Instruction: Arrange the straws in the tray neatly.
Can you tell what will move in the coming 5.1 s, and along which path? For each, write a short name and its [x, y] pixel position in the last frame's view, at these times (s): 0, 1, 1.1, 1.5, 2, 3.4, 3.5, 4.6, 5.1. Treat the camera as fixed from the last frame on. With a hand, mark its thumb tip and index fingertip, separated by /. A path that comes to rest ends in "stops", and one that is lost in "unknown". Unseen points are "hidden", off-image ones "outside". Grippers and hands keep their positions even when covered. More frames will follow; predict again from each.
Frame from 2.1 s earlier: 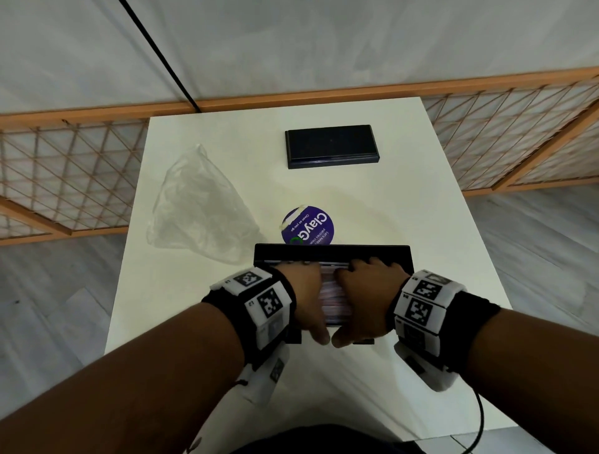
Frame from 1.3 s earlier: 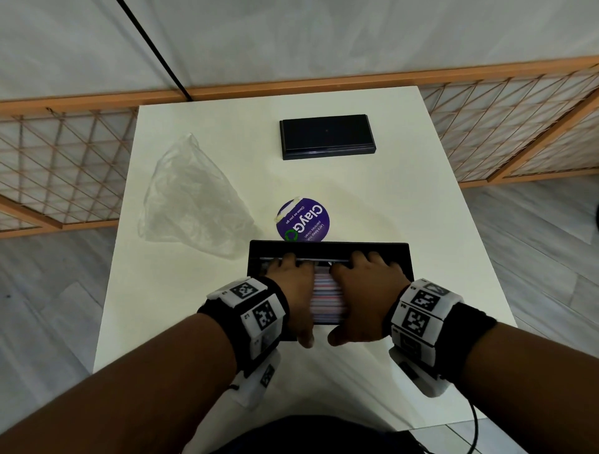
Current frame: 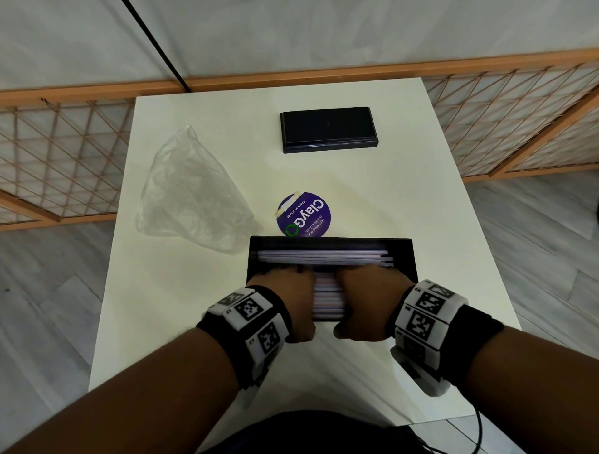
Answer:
left hand: [314, 330]/[313, 280] [311, 327]/[307, 291] [312, 327]/[307, 292] [320, 327]/[323, 286] [309, 327]/[302, 284] [313, 327]/[310, 294] [312, 327]/[309, 293] [313, 330]/[313, 297] [316, 333]/[310, 304]
right hand: [334, 335]/[336, 293] [339, 332]/[345, 300] [338, 333]/[344, 301] [336, 337]/[341, 301] [334, 336]/[344, 286] [342, 331]/[351, 311] [342, 330]/[353, 311] [338, 335]/[343, 306] [340, 328]/[347, 312]

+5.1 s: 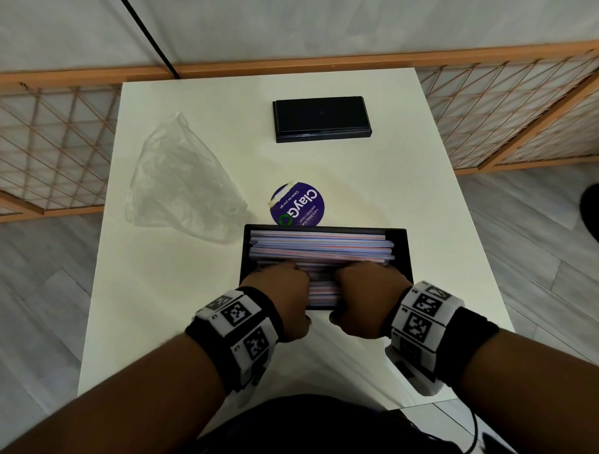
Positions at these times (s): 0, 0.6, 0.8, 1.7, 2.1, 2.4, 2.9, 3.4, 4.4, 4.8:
black rectangular tray: [326, 268] [326, 268] [326, 268] [326, 268] [326, 268] [326, 268] [326, 268] [323, 253] [327, 242] [329, 242]
bunch of pink and blue straws: [322, 265] [322, 263] [322, 264] [324, 265] [324, 265] [324, 265] [324, 264] [314, 254] [323, 245] [325, 244]
left hand: [310, 321]/[304, 292] [310, 323]/[307, 291] [310, 319]/[305, 291] [311, 324]/[306, 295] [309, 323]/[302, 298] [308, 315]/[305, 292] [293, 310]/[293, 306] [231, 211]/[223, 202] [239, 216]/[261, 213] [241, 215]/[259, 214]
right hand: [334, 315]/[341, 300] [334, 316]/[343, 302] [335, 316]/[339, 291] [338, 315]/[341, 302] [340, 311]/[346, 306] [339, 313]/[343, 303] [356, 314]/[353, 314] [329, 308]/[338, 255] [341, 317]/[347, 305] [345, 295]/[345, 279]

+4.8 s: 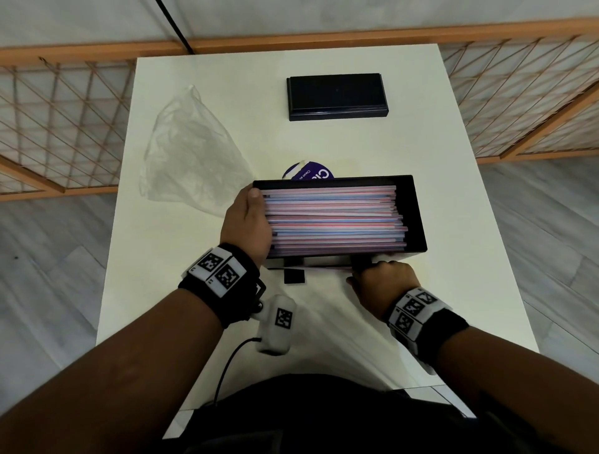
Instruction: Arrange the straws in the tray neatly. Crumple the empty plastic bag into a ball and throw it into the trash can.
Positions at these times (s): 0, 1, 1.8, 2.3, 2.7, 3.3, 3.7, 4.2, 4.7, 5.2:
black rectangular tray: [339, 219] [336, 218] [335, 211] [318, 172] [325, 203] stops
bunch of pink and blue straws: [334, 221] [328, 220] [331, 212] [315, 177] [321, 206] [320, 206] [315, 207] [323, 208] stops
clear plastic bag: [193, 156] [193, 156] [193, 156] [193, 156] [193, 156] [193, 156] [193, 156] [193, 156] [191, 161] [186, 93]
left hand: [251, 188]/[269, 189] [244, 174]/[273, 178] [255, 179]/[273, 178] [221, 166]/[259, 177] [243, 172]/[258, 180] [285, 163]/[294, 191] [295, 167]/[297, 193] [192, 151]/[188, 149] [241, 225]/[217, 225] [219, 157]/[223, 165]
right hand: [353, 275]/[354, 259] [387, 253]/[392, 254] [410, 207]/[403, 219] [408, 161]/[396, 164] [393, 207]/[390, 196] [337, 186]/[338, 196] [339, 180]/[333, 181] [372, 128]/[369, 144] [330, 150]/[339, 160] [261, 167]/[205, 89]

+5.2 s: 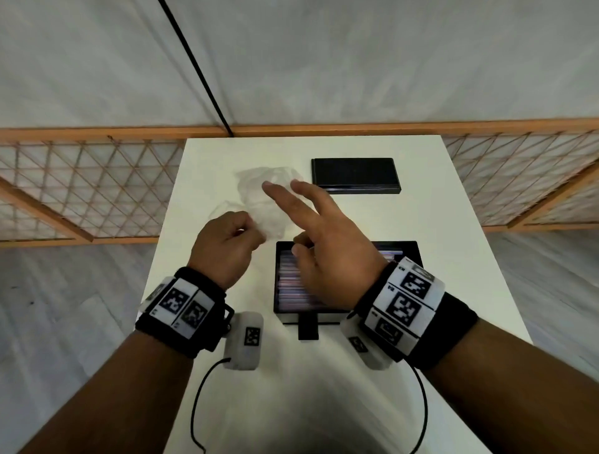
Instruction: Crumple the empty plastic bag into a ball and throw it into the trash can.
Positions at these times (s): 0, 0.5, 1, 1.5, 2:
clear plastic bag: [258, 199] [140, 235] [94, 359] outside outside
left hand: [262, 234]/[264, 240] [245, 222]/[251, 194] [259, 295]/[233, 257] [294, 350]/[279, 353] [190, 378]/[181, 304]
right hand: [302, 248]/[266, 190] [246, 221]/[269, 243] [224, 301]/[237, 274] [285, 319]/[285, 336] [163, 320]/[155, 336]

